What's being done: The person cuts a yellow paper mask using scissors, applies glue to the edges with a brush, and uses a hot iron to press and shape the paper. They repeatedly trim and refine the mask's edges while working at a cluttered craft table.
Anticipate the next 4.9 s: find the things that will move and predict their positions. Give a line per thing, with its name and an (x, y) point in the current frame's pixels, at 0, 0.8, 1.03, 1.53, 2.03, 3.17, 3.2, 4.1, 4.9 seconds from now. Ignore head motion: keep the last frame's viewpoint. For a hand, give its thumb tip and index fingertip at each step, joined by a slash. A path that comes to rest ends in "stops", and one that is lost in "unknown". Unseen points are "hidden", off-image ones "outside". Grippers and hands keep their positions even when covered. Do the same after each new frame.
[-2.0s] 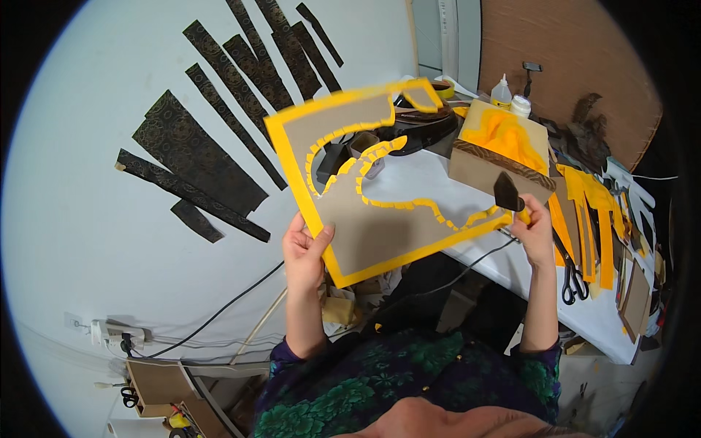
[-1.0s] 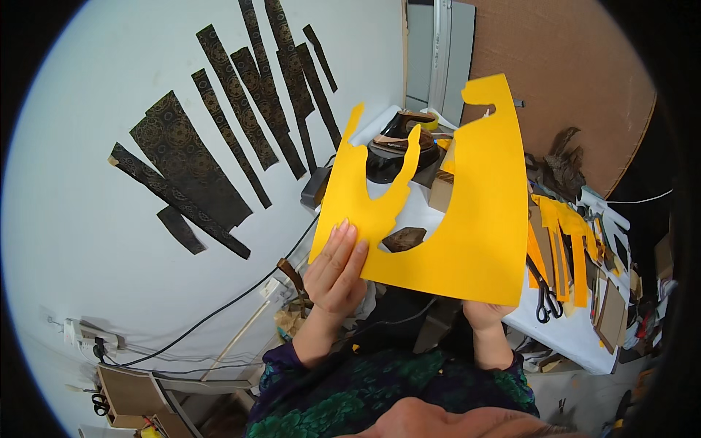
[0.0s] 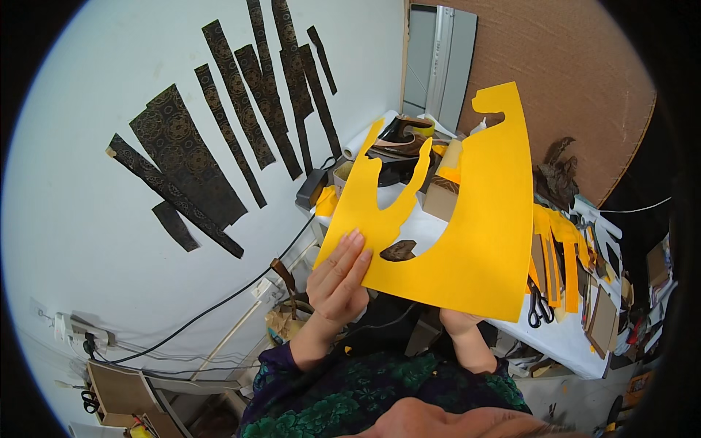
yellow-covered cardboard cutout panel: (438, 235) (387, 172) (366, 161) (359, 165) (356, 162) (353, 166) (354, 166) (364, 164) (365, 191)
small craft iron with yellow handle: (401, 251) (411, 258) (409, 260) (407, 259) (414, 263) (409, 271) (410, 271) (411, 264) (427, 276)
left hand: (353, 260)/(367, 247) (357, 262)/(359, 247) (359, 262)/(359, 252) (365, 266)/(359, 250) (346, 257)/(336, 238) (359, 264)/(346, 238) (360, 265)/(347, 238) (363, 268)/(347, 235) (344, 265)/(323, 232)
right hand: (441, 276)/(455, 266) (423, 271)/(436, 266) (419, 272)/(433, 264) (420, 273)/(435, 266) (433, 277)/(440, 266) (428, 289)/(438, 273) (427, 291)/(438, 274) (428, 289)/(444, 273) (439, 295)/(457, 275)

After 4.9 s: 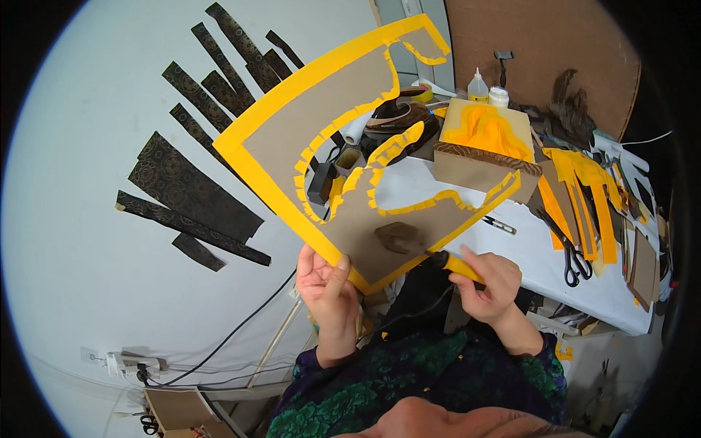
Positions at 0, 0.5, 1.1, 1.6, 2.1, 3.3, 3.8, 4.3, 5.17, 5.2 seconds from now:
yellow-covered cardboard cutout panel: (350, 181) (330, 178) (333, 163) (368, 159) (378, 185) (394, 211) (320, 203) (311, 198) (314, 195) (316, 195)
small craft iron with yellow handle: (433, 255) (488, 231) (508, 187) (481, 160) (479, 171) (445, 236) (434, 243) (431, 248) (441, 253) (441, 252)
left hand: (345, 259)/(318, 231) (328, 258)/(299, 233) (335, 263)/(305, 251) (371, 259)/(346, 245) (383, 254)/(382, 224) (363, 249)/(370, 222) (352, 257)/(352, 233) (346, 267)/(330, 245) (357, 262)/(334, 238) (357, 262)/(339, 238)
right hand: (450, 273)/(463, 250) (498, 257)/(487, 246) (483, 213)/(485, 212) (443, 166)/(447, 179) (439, 186)/(435, 193) (473, 260)/(479, 238) (463, 267)/(468, 246) (456, 268)/(463, 248) (471, 268)/(477, 253) (471, 268)/(477, 253)

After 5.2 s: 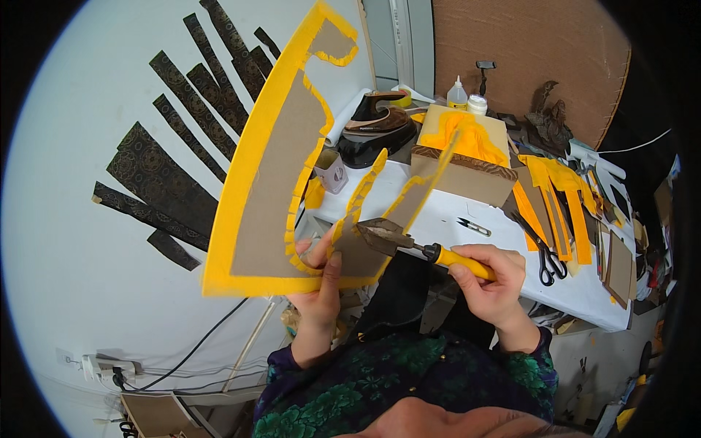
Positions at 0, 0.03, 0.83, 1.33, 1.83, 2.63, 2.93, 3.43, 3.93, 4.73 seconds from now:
yellow-covered cardboard cutout panel: (296, 192) (298, 191) (301, 194) (292, 196) (403, 209) (390, 215) (391, 204) (378, 215) (362, 212) (355, 218)
small craft iron with yellow handle: (422, 250) (422, 250) (406, 256) (412, 264) (515, 220) (549, 235) (549, 233) (543, 230) (548, 231) (461, 174)
left hand: (337, 260)/(315, 235) (338, 260)/(320, 235) (347, 262)/(338, 239) (341, 264)/(331, 241) (375, 236)/(384, 225) (300, 270)/(312, 231) (342, 275)/(334, 232) (369, 262)/(361, 232) (359, 259)/(346, 227) (375, 269)/(376, 242)
right hand: (452, 265)/(458, 250) (452, 264)/(457, 250) (429, 276)/(437, 257) (440, 277)/(449, 260) (501, 244)/(491, 241) (496, 238)/(517, 243) (500, 238)/(518, 243) (499, 236)/(516, 244) (546, 245)/(524, 231) (432, 206)/(428, 205)

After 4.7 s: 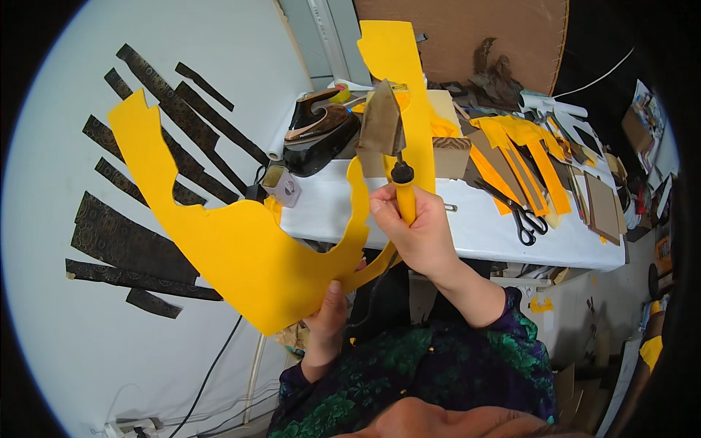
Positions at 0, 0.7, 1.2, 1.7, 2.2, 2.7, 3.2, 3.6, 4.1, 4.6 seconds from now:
yellow-covered cardboard cutout panel: (301, 235) (308, 239) (307, 238) (267, 235) (358, 214) (378, 214) (372, 212) (366, 211) (372, 221) (348, 222)
small craft iron with yellow handle: (398, 162) (376, 196) (383, 197) (511, 143) (393, 183) (404, 205) (403, 205) (415, 208) (502, 157) (528, 168)
left hand: (335, 282)/(330, 254) (330, 280)/(304, 251) (334, 278)/(311, 248) (229, 253)/(224, 244) (321, 234)/(324, 219) (337, 242)/(337, 227) (340, 244)/(326, 226) (329, 263)/(316, 246) (328, 277)/(315, 261) (301, 275)/(292, 259)
right hand: (374, 204)/(372, 204) (362, 231)/(360, 224) (390, 219)/(395, 208) (512, 163)/(490, 156) (390, 215)/(378, 215) (383, 216)/(370, 222) (386, 222)/(366, 224) (390, 207)/(396, 216) (426, 185)/(459, 162) (477, 153)/(487, 163)

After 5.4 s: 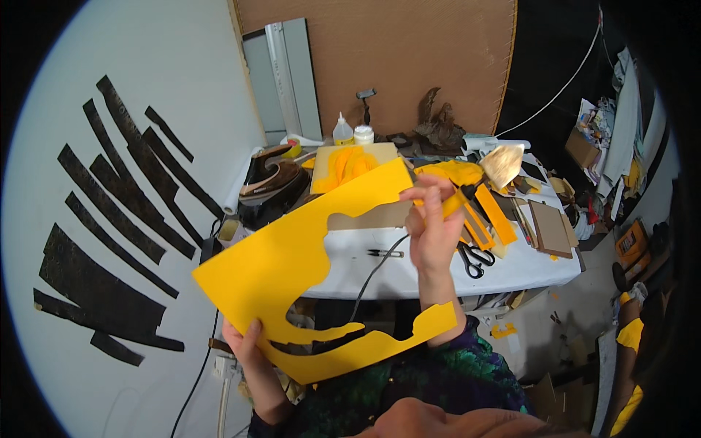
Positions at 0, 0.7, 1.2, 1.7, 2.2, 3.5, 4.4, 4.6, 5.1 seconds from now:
yellow-covered cardboard cutout panel: (301, 274) (297, 210) (261, 215) (134, 267) (111, 260) (294, 186) (296, 208) (306, 230) (315, 146)
small craft iron with yellow handle: (473, 187) (482, 199) (421, 195) (332, 201) hidden hidden hidden hidden hidden
left hand: (253, 321)/(243, 296) (241, 319)/(258, 287) (208, 310)/(199, 291) (148, 368)/(138, 358) (141, 370)/(126, 359) (252, 254)/(247, 239) (281, 251)/(296, 213) (277, 266)/(299, 227) (269, 191)/(275, 180)
right hand: (428, 188)/(421, 178) (443, 187)/(439, 194) (376, 233)/(385, 207) (321, 225)/(333, 214) (243, 213)/(240, 203) (390, 220)/(397, 190) (376, 311)/(377, 286) (440, 297)/(434, 292) (464, 187)/(459, 187)

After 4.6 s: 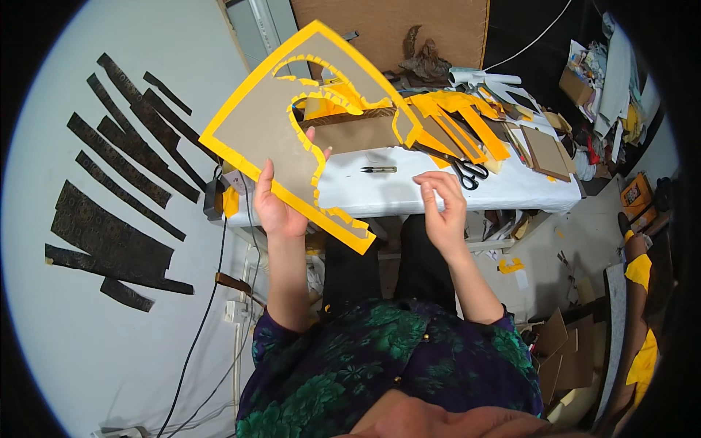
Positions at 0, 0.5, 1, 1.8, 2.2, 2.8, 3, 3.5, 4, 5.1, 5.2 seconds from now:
yellow-covered cardboard cutout panel: (290, 126) (300, 79) (332, 137) (333, 128) (333, 122) (326, 66) (323, 35) outside (226, 35) (255, 52) (264, 46)
wooden glue brush: hidden hidden (396, 96) (357, 48) (354, 60) (340, 17) outside outside (392, 83) (369, 80) (369, 80)
left hand: (266, 157)/(285, 128) (260, 120)/(266, 112) (285, 149)/(288, 148) (305, 134)/(310, 139) (300, 127)/(311, 131) (312, 73)/(313, 77) (316, 42)/(313, 43) (315, 10)/(308, 4) (228, 43)/(211, 48) (229, 46)/(233, 65) (237, 42)/(246, 57)
right hand: (426, 185)/(420, 182) (445, 102)/(440, 103) (401, 101)/(405, 101) (369, 48)/(372, 49) (353, 62)/(356, 62) (360, 12)/(359, 14) outside outside (398, 88)/(403, 91) (440, 89)/(439, 91) (453, 114)/(453, 115)

